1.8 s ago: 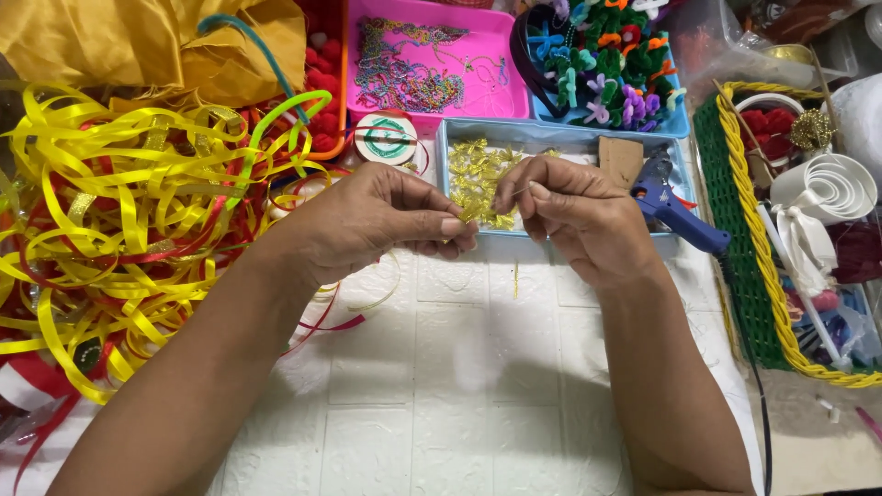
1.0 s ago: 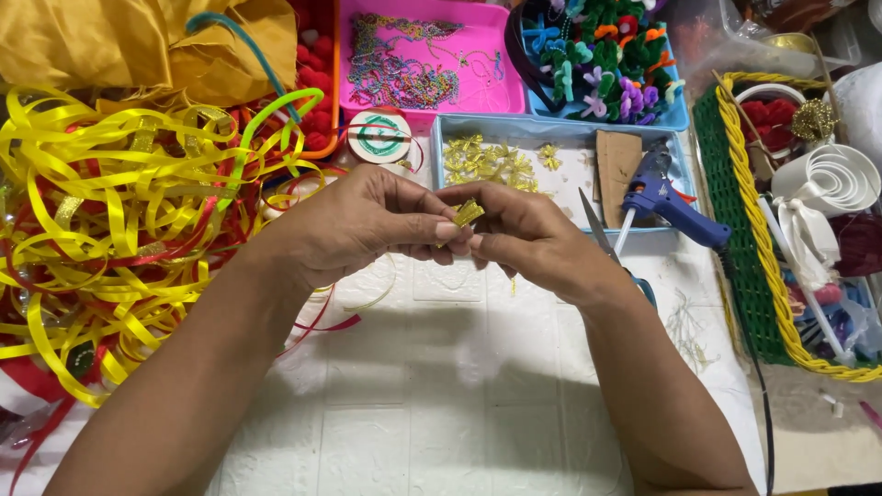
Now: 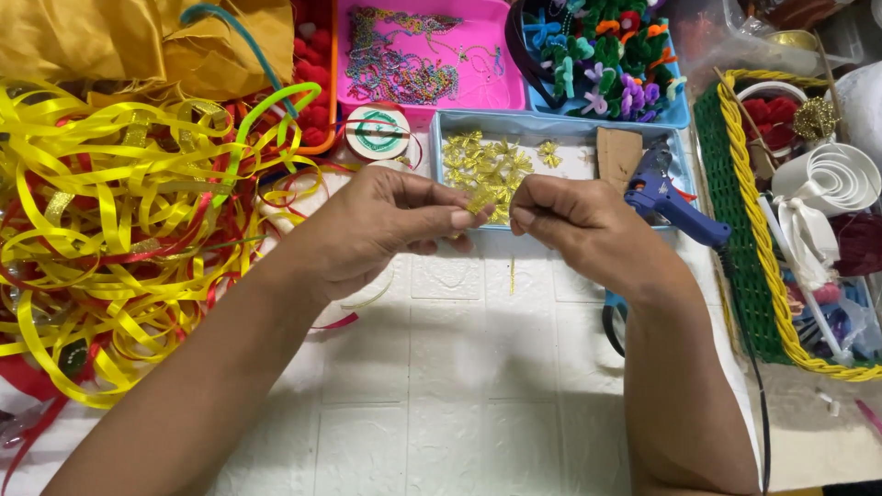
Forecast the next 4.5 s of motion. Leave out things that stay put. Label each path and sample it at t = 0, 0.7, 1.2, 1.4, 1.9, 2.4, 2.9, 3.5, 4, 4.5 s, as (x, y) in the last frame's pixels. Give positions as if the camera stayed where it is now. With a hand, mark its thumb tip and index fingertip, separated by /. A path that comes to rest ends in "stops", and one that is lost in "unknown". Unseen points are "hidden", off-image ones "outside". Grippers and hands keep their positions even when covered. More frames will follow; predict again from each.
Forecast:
small gold ribbon bow: (480, 203) (481, 220) (513, 303) (526, 314) (498, 217) (483, 212) (479, 210) (513, 283) (484, 213) (478, 209)
left hand: (469, 220)/(481, 210) (482, 227)/(480, 237) (500, 309)/(487, 327) (512, 321)/(503, 332) (487, 232)/(490, 238) (476, 213)/(480, 215) (474, 207)/(479, 216) (494, 285)/(493, 296) (475, 203)/(483, 205) (460, 208)/(463, 207)
right hand: (517, 215)/(520, 237) (522, 227)/(531, 237) (504, 280)/(516, 288) (498, 265)/(513, 272) (495, 233)/(537, 242) (503, 231)/(499, 232) (492, 231)/(499, 239) (498, 258)/(506, 267) (492, 221)/(498, 234) (489, 233)/(488, 245)

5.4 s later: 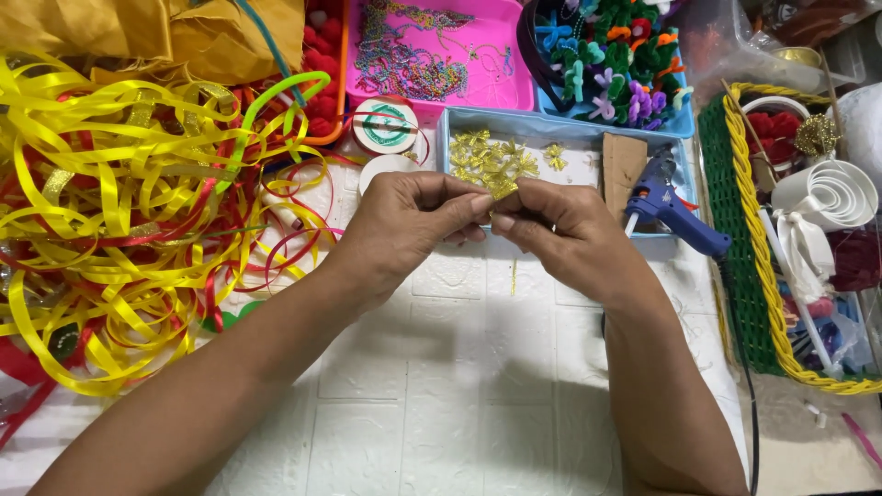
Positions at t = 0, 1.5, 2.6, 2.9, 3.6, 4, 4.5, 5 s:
small gold ribbon bow: (499, 197) (509, 240) (477, 301) (474, 304) (467, 325) (463, 327) (467, 306) (463, 298)
left hand: (488, 201)/(494, 200) (494, 256)/(507, 251) (470, 298)/(479, 290) (465, 298)/(474, 290) (473, 316)/(476, 312) (470, 313)/(474, 313) (468, 311)/(471, 307) (463, 302)/(464, 293)
right hand: (498, 222)/(499, 233) (522, 258)/(525, 277) (482, 302)/(483, 325) (478, 304)/(479, 327) (474, 299)/(471, 300) (476, 293)/(474, 303) (491, 283)/(471, 282) (460, 312)/(447, 296)

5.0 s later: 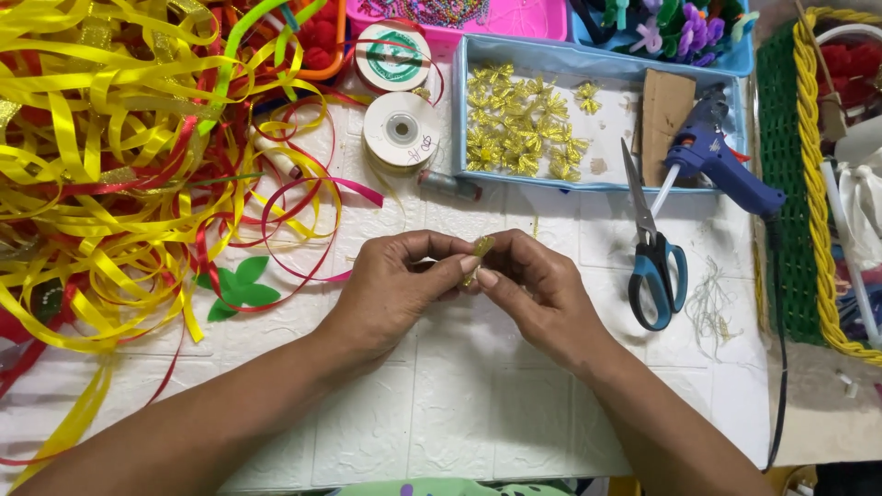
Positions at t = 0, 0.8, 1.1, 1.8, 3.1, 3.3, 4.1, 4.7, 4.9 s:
small gold ribbon bow: (477, 258) (487, 254) (487, 256) (485, 255) (482, 289) (481, 289) (481, 290) (475, 266) (471, 264)
left hand: (477, 261)/(479, 252) (483, 267)/(487, 240) (479, 266)/(481, 240) (479, 270)/(484, 253) (492, 278)/(494, 278) (491, 276)/(495, 279) (487, 276)/(495, 273) (484, 264)/(487, 262) (477, 262)/(478, 260)
right hand: (474, 273)/(460, 255) (490, 258)/(486, 271) (481, 260)/(482, 275) (490, 259)/(487, 254) (490, 255)/(480, 259) (493, 253)/(483, 258) (490, 248)/(483, 254) (496, 258)/(486, 239) (482, 269)/(477, 260)

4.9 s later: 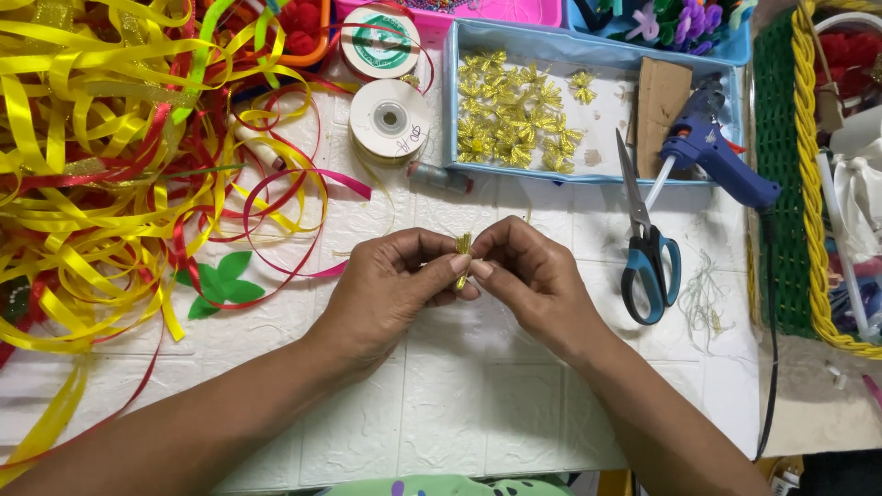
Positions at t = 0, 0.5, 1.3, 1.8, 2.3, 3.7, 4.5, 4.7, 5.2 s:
small gold ribbon bow: (463, 259) (464, 256) (475, 258) (483, 263) (482, 258) (479, 257) (474, 256) (466, 262) (465, 258)
left hand: (469, 258)/(470, 254) (468, 263)/(471, 254) (468, 270)/(471, 245) (451, 263)/(460, 229) (467, 281)/(472, 237) (471, 274)/(475, 241) (475, 267)/(479, 248) (469, 263)/(473, 247) (467, 259)/(471, 253)
right hand: (474, 265)/(468, 255) (484, 254)/(481, 271) (477, 264)/(471, 270) (496, 249)/(486, 256) (486, 251)/(478, 257) (469, 262)/(462, 261) (476, 265)/(475, 268) (476, 263)/(473, 261) (485, 260)/(474, 267)

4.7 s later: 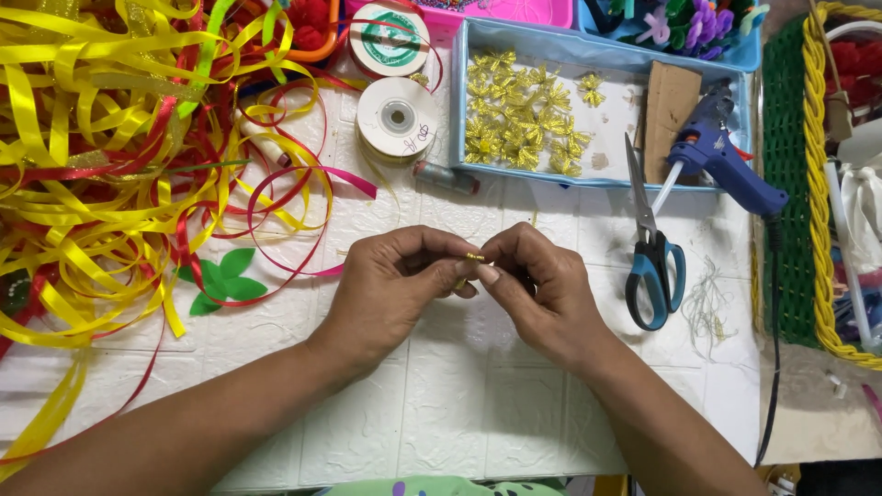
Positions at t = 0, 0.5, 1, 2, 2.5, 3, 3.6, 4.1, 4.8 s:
small gold ribbon bow: (471, 265) (471, 259) (483, 275) (492, 287) (461, 314) (461, 292) hidden hidden (461, 273)
left hand: (475, 265)/(479, 249) (473, 261)/(476, 255) (486, 281)/(491, 273) (488, 294)/(491, 264) (480, 301)/(480, 292) (473, 274)/(474, 266) (477, 280)/(476, 270) (475, 279)/(475, 269) (472, 253)/(470, 244)
right hand: (482, 265)/(479, 263) (492, 263)/(480, 270) (512, 255)/(498, 275) (511, 261)/(505, 287) (500, 265)/(504, 285) (562, 216)/(549, 210) (494, 261)/(492, 266) (492, 260)/(487, 263) (501, 254)/(478, 258)

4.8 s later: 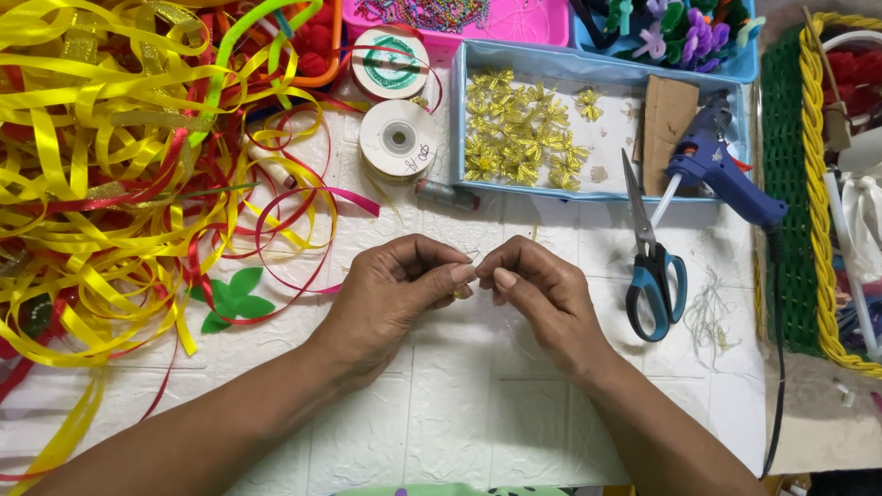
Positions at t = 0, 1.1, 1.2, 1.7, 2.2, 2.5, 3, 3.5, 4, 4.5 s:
small gold ribbon bow: (462, 289) (460, 309) (460, 309) (465, 306) (474, 306) (474, 306) (473, 303) (474, 302) (473, 295) hidden
left hand: (472, 270)/(470, 260) (479, 285)/(478, 283) (480, 285)/(477, 283) (479, 281)/(477, 279) (479, 291)/(483, 284) (479, 291)/(483, 284) (477, 288)/(481, 281) (479, 296)/(474, 278) (472, 290)/(477, 276) (467, 284)/(474, 279)
right hand: (500, 272)/(478, 274) (493, 279)/(485, 290) (489, 285)/(480, 293) (498, 277)/(490, 285) (497, 271)/(491, 280) (493, 276)/(497, 277) (494, 279)/(474, 270) (495, 279)/(481, 282) (495, 276)/(484, 281) (490, 278)/(489, 288)

